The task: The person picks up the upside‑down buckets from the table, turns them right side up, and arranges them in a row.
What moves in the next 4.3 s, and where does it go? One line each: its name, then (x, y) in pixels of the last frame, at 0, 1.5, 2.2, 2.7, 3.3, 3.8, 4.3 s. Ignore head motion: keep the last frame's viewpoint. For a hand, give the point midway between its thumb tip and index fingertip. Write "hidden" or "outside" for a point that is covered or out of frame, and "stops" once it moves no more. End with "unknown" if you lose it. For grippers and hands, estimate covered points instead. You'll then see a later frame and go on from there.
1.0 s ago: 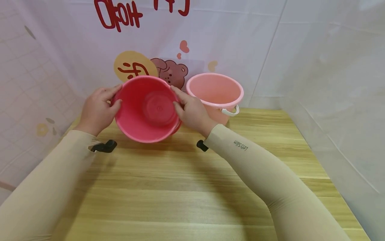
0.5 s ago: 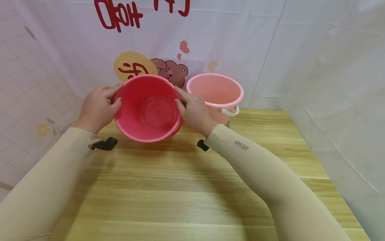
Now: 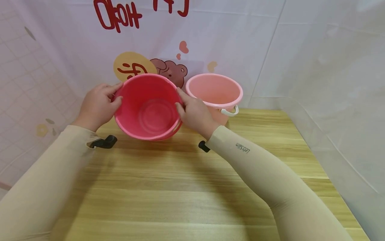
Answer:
left hand: (122, 90) (122, 95) (131, 102) (128, 101) (130, 101) (131, 98) (131, 97)
right hand: (175, 95) (171, 105) (171, 104) (168, 103) (168, 105) (165, 106) (163, 104)

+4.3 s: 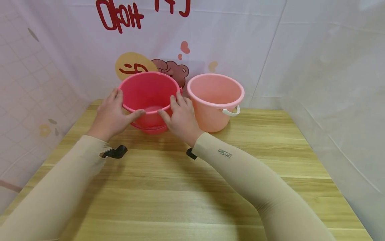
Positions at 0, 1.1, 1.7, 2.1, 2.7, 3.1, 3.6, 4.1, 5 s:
left hand: (133, 97) (135, 101) (136, 100) (137, 99) (139, 96) stops
right hand: (165, 104) (162, 103) (162, 102) (164, 100) (165, 97) (166, 96) unknown

